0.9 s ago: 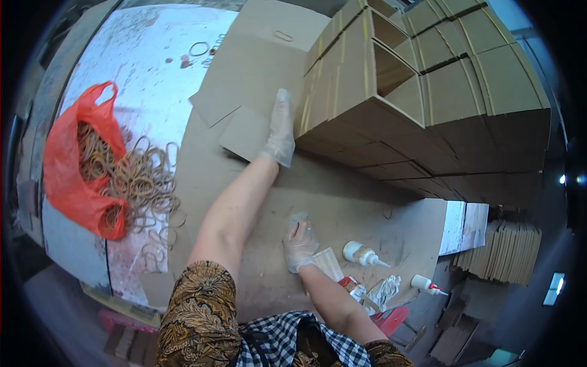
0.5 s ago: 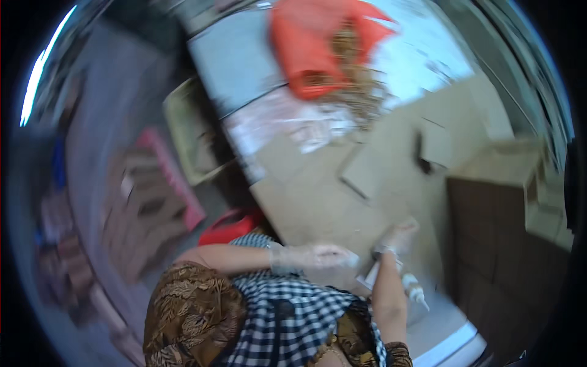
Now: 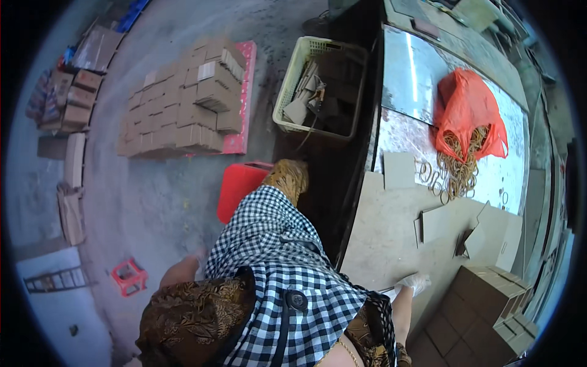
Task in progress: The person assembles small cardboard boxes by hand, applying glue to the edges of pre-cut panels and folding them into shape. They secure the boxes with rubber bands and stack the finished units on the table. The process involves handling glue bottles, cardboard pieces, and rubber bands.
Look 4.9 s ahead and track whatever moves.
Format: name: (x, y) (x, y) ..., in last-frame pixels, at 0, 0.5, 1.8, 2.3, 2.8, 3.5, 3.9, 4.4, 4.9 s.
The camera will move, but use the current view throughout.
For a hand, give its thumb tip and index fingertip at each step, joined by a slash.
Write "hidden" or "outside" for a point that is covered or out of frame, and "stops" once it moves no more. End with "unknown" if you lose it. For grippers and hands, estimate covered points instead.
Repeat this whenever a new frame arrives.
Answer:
air blow gun with yellow handle: (317, 99) (317, 99) (328, 96) (343, 117) (332, 256) (301, 268) (322, 250) (361, 225) (428, 106)
left hand: (210, 243)/(211, 240) (239, 210)/(245, 207) (189, 148)/(190, 154) (245, 95)/(244, 101) (267, 100)/(265, 103) (265, 113)/(264, 114) (261, 121)/(256, 121) (291, 138)/(290, 139) (230, 127)/(230, 131)
right hand: (424, 279)/(423, 281) (423, 212)/(431, 209) (325, 111)/(330, 112) (324, 119)/(329, 126) (324, 232)/(337, 234) (299, 251)/(298, 245) (315, 231)/(315, 226) (348, 209)/(352, 208) (410, 102)/(408, 107)

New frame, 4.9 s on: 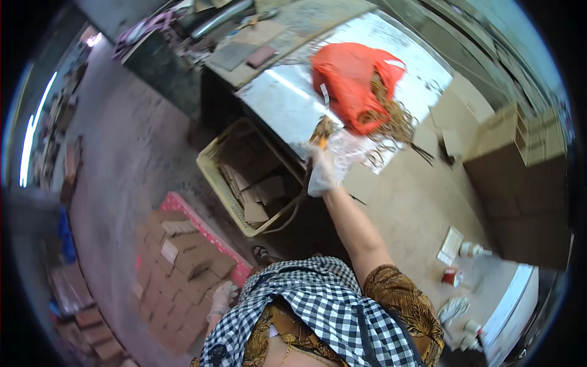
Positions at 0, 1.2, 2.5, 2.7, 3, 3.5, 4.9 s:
air blow gun with yellow handle: (323, 130) (287, 102) hidden hidden hidden hidden hidden
left hand: (230, 283)/(232, 284) (193, 287)/(201, 289) (117, 155)/(121, 157) (124, 141)/(127, 143) (137, 141)/(140, 143) (143, 114)/(145, 115) (184, 23)/(186, 25)
right hand: (309, 141)/(312, 145) (232, 193)/(236, 193) (173, 102)/(177, 105) (178, 101)/(183, 103) (174, 89)/(178, 92) (186, 79)/(188, 82) outside/(205, 1)

